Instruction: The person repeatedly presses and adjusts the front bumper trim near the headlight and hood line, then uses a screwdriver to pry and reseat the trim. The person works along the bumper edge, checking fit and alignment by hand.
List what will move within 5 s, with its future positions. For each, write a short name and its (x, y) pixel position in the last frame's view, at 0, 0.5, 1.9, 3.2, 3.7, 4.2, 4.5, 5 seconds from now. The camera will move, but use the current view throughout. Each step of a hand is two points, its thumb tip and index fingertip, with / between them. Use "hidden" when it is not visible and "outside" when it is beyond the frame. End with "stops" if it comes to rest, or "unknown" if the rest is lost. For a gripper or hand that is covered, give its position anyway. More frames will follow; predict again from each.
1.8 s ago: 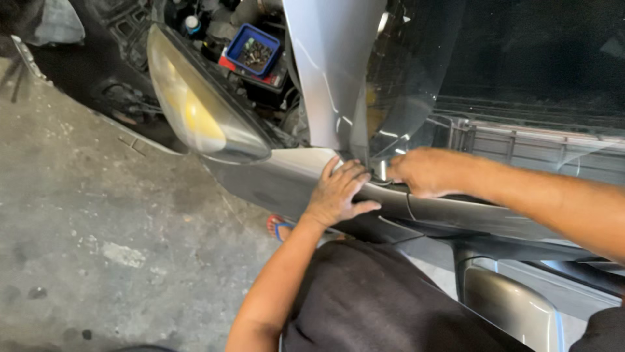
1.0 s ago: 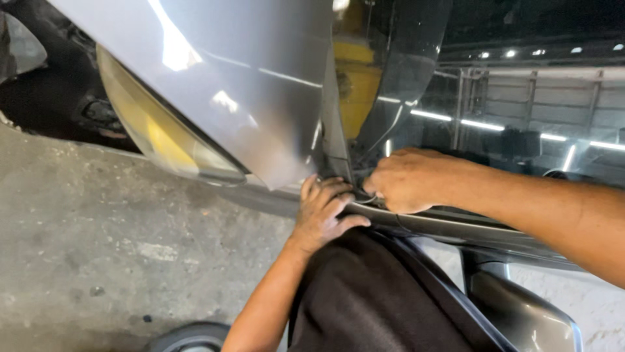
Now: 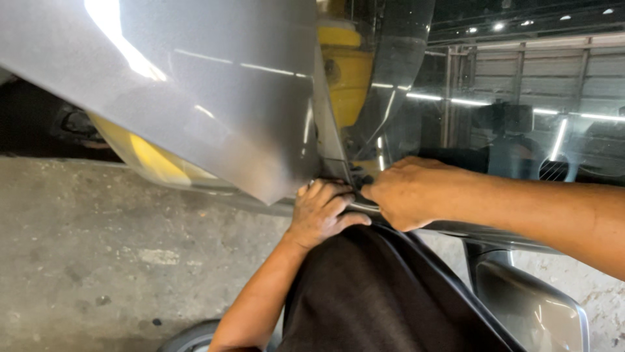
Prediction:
black plastic cowl corner trim: (353, 179) (347, 184) (346, 193) (351, 187) (332, 190) stops
left hand: (368, 221)/(351, 199) (368, 222)/(349, 198) (363, 226)/(351, 201) (358, 220)/(350, 195) (374, 223)/(357, 192) (369, 229)/(354, 202) (380, 228)/(373, 204) (381, 209)/(371, 205)
right hand: (395, 209)/(382, 198) (385, 202)/(384, 203) (376, 207)/(384, 191) (393, 197)/(399, 176) (389, 227)/(387, 210) (382, 228)/(382, 198) (390, 238)/(394, 208) (378, 218)/(385, 201)

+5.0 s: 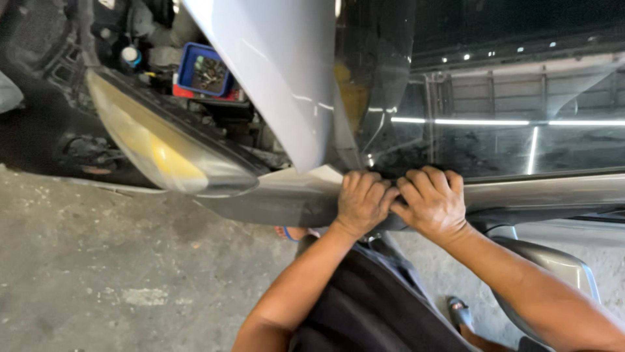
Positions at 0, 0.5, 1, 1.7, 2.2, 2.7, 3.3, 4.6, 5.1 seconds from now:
black plastic cowl corner trim: (353, 162) (353, 162) (353, 162) (387, 158) (373, 155) (356, 147) (353, 147) (347, 159) (347, 161)
left hand: (397, 186)/(388, 182) (383, 197)/(380, 187) (281, 211)/(281, 202) (393, 165)/(404, 153) (365, 161)/(364, 161) (360, 179)/(356, 177) (389, 191)/(394, 177) (375, 199)/(388, 184) (380, 206)/(388, 197)
right hand: (394, 197)/(400, 179) (384, 196)/(390, 174) (406, 171)/(413, 173) (443, 178)/(446, 172) (426, 187)/(426, 180) (420, 188)/(422, 182) (460, 172)/(459, 171) (454, 189)/(447, 186) (453, 186)/(447, 182)

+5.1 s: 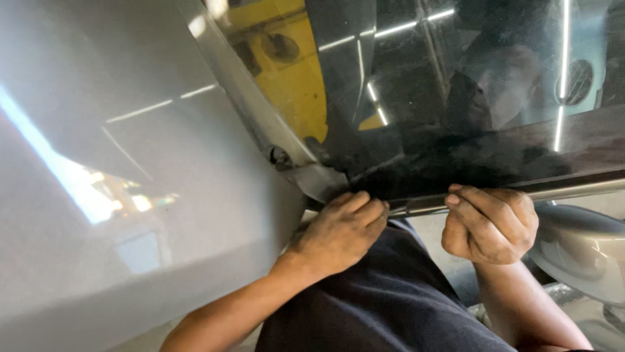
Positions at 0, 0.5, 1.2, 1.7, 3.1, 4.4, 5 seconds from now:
black plastic cowl corner trim: (322, 183) (324, 176) (318, 171) (314, 169) (324, 176) (324, 176) (314, 167)
left hand: (375, 233)/(383, 214) (400, 226)/(392, 202) (374, 220)/(371, 199) (350, 219)/(365, 198) (382, 217)/(369, 198) (336, 256)/(324, 245) (230, 248)/(227, 241)
right hand: (461, 195)/(452, 197) (453, 190)/(444, 190) (414, 207)/(412, 195) (376, 222)/(389, 205) (383, 231)/(388, 217) (342, 209)/(332, 174) (321, 177)/(314, 146)

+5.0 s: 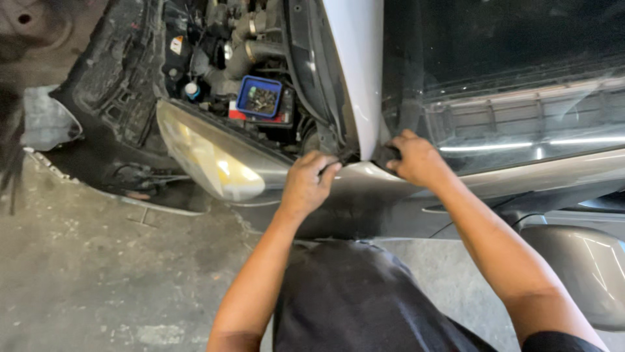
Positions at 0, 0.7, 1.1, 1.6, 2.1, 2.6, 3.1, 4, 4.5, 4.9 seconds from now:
black plastic cowl corner trim: (387, 154) (405, 159) (405, 159) (397, 152) (390, 150) (403, 163) stops
left hand: (338, 164)/(335, 161) (388, 178)/(375, 158) (381, 163)/(364, 172) (383, 160)/(369, 169) (370, 172)/(368, 165) (355, 183)/(354, 164) (367, 181)/(372, 161) (361, 181)/(371, 170) stops
right hand: (389, 163)/(390, 141) (430, 154)/(423, 129) (442, 187)/(444, 171) (398, 167)/(403, 139) (392, 152)/(396, 145) (397, 148)/(398, 143) (388, 147)/(383, 141) (388, 151)/(373, 138) (386, 150)/(371, 135) (392, 149)/(372, 136)

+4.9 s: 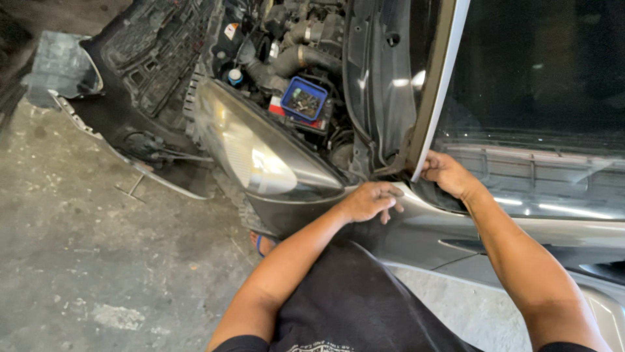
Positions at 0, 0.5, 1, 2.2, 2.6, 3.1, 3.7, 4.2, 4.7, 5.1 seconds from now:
black plastic cowl corner trim: (435, 192) (427, 183) (428, 188) (419, 189) (415, 192) (410, 196) (422, 184) (413, 184) (413, 188) (438, 186)
left hand: (393, 201)/(402, 195) (394, 197)/(395, 190) (395, 190)/(392, 190) (396, 193)/(383, 195) (404, 186)/(394, 184) (404, 188)/(393, 182) (414, 192)/(405, 178) (416, 193)/(403, 180) (412, 199)/(387, 196) (438, 235)/(441, 195)
right hand: (424, 178)/(407, 162) (427, 186)/(426, 166) (431, 190)/(433, 180) (423, 185)/(436, 173) (426, 186)/(433, 187) (422, 188)/(429, 191) (435, 177)/(441, 171) (420, 182)/(422, 180) (414, 187)/(424, 174) (454, 178)/(457, 177)

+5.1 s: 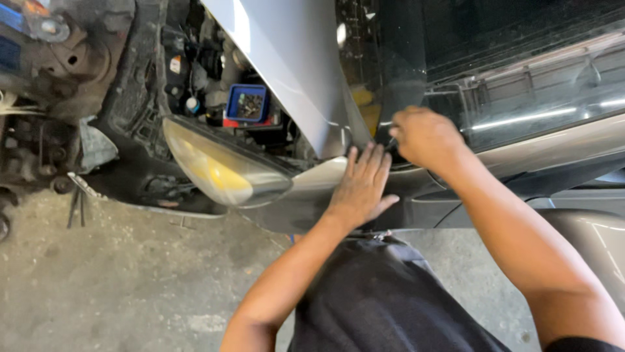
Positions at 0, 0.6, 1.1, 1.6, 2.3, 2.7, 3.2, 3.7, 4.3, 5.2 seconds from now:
black plastic cowl corner trim: (385, 147) (372, 149) (372, 149) (372, 149) (372, 149) (372, 149) (372, 149) (372, 149) (372, 149) (367, 140)
left hand: (394, 200)/(383, 156) (402, 197)/(380, 170) (403, 195)/(388, 161) (403, 191)/(385, 170) (421, 184)/(392, 173) (417, 177)/(395, 169) (420, 183)/(400, 173) (419, 173)/(406, 169) (452, 179)/(416, 172) (420, 163)/(416, 155)
right hand: (394, 133)/(401, 130) (405, 190)/(412, 164) (392, 173)/(409, 164) (403, 187)/(410, 161) (400, 165)/(417, 172) (400, 162)/(418, 172) (412, 176)/(416, 166) (406, 177)/(415, 164) (460, 161)/(462, 150) (457, 163)/(464, 151)

